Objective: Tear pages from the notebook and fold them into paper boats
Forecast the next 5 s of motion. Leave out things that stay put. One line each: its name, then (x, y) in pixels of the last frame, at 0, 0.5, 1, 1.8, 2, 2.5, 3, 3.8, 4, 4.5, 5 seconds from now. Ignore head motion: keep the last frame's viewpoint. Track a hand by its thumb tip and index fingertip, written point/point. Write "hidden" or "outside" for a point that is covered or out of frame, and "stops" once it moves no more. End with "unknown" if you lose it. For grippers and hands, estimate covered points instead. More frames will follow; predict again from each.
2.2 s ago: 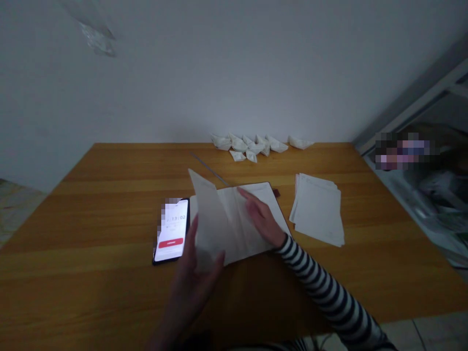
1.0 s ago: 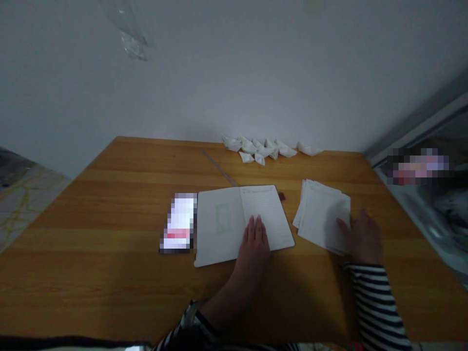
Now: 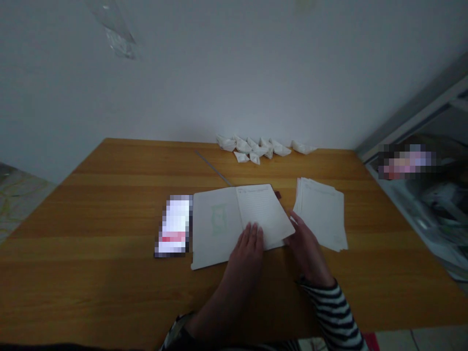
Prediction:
white notebook page: (264, 214) (243, 212) (250, 215) (226, 230) (226, 232) (223, 233) (222, 234) (220, 234) (218, 236) (219, 235) (214, 240)
left hand: (256, 247)/(260, 231) (246, 222)/(248, 233) (245, 223)/(244, 232) (215, 218)/(199, 200) (213, 221)/(200, 206) (210, 223)/(199, 212) unknown
right hand: (297, 219)/(288, 210) (240, 261)/(247, 221) (268, 241)/(283, 209) (240, 200)/(235, 187) stops

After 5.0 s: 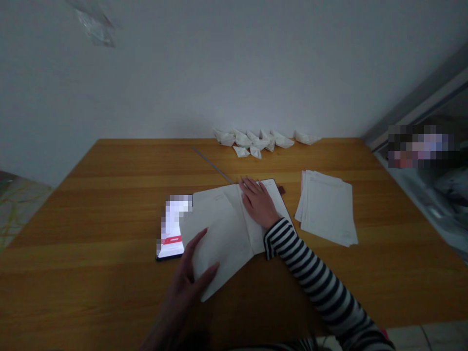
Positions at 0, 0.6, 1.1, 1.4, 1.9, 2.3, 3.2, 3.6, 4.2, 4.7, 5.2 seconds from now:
white notebook page: (216, 241) (210, 227) (268, 232) (269, 234) (329, 209) (334, 212) stops
white notebook page: (268, 212) (268, 212) (268, 212) (268, 212) (268, 212) (268, 212) (226, 220) (227, 224) (228, 230) (223, 234) (222, 233)
left hand: (218, 259)/(203, 232) (231, 245)/(203, 208) (307, 272)/(312, 237) (291, 253)/(284, 226) (261, 247)/(261, 218) (263, 244)/(263, 225) (215, 224)/(209, 212) unknown
right hand: (244, 196)/(238, 182) (257, 204)/(247, 188) (306, 225)/(292, 221) (296, 236)/(293, 226) (350, 217)/(355, 208) (345, 223)/(345, 212) (248, 227)/(233, 214) (246, 199)/(237, 185) stops

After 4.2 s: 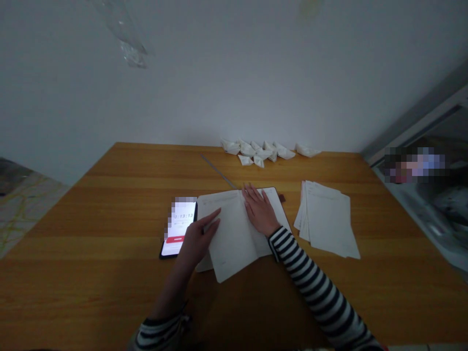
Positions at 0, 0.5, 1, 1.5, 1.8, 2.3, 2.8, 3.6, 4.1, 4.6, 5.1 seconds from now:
white notebook page: (229, 233) (225, 237) (224, 235) (223, 235) (222, 237) (220, 237) (219, 244) (236, 237) (249, 231) (269, 235) (298, 228)
left hand: (221, 219)/(220, 210) (214, 224)/(210, 215) (225, 245)/(198, 218) (220, 247)/(198, 223) (219, 248)/(201, 224) (216, 247)/(202, 227) (217, 255)/(208, 242) unknown

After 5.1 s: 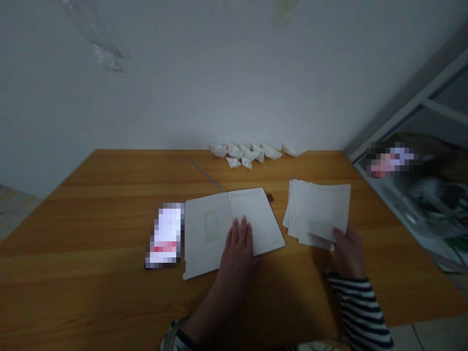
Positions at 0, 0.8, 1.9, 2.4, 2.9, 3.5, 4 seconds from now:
white notebook page: (285, 226) (317, 216) stops
white notebook page: (257, 218) (256, 216) (213, 236) (213, 238) (212, 240) (209, 243) (210, 238)
left hand: (253, 254)/(250, 226) (246, 236)/(243, 216) (201, 228)/(199, 223) (200, 235)/(196, 225) unknown

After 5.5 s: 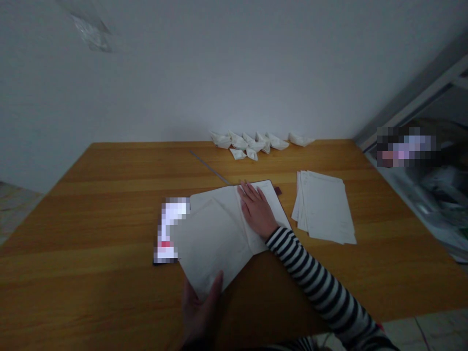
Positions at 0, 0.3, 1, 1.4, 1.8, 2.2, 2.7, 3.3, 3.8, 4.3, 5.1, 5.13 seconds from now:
white notebook page: (211, 247) (209, 248) (261, 208) (332, 202) (325, 208) stops
white notebook page: (264, 214) (264, 214) (264, 214) (264, 214) (264, 214) (264, 214) (264, 213) (236, 207) (225, 230) (224, 233) stops
left hand: (219, 268)/(206, 264) (214, 269)/(202, 264) (273, 261)/(287, 245) (259, 248)/(261, 222) (258, 245)/(255, 225) (251, 243)/(255, 227) (250, 245)/(262, 223) (209, 241)/(203, 210) (211, 228)/(196, 209) (208, 231)/(189, 214) (206, 235)/(192, 224) (205, 235)/(192, 225)
right hand: (243, 203)/(237, 188) (243, 203)/(237, 188) (270, 234)/(262, 233) (335, 212)/(333, 209) (337, 213)/(353, 201) (302, 218)/(298, 205) (302, 213)/(296, 205) (262, 223)/(238, 213) (240, 199)/(232, 187) stops

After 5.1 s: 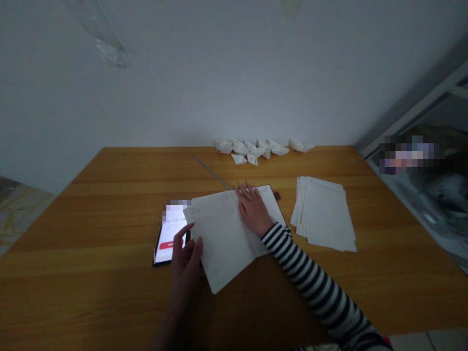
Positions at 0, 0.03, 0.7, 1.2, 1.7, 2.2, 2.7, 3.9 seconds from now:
white notebook page: (221, 239) (221, 239) (219, 241) (213, 247) (213, 246) (212, 248) (212, 261) (193, 256)
left hand: (205, 237)/(193, 226) (204, 238)/(192, 228) (220, 249)/(194, 226) (215, 255)/(196, 235) (214, 258)/(200, 250) (221, 271)/(206, 242) (219, 285)/(222, 282) (191, 297)/(186, 312)

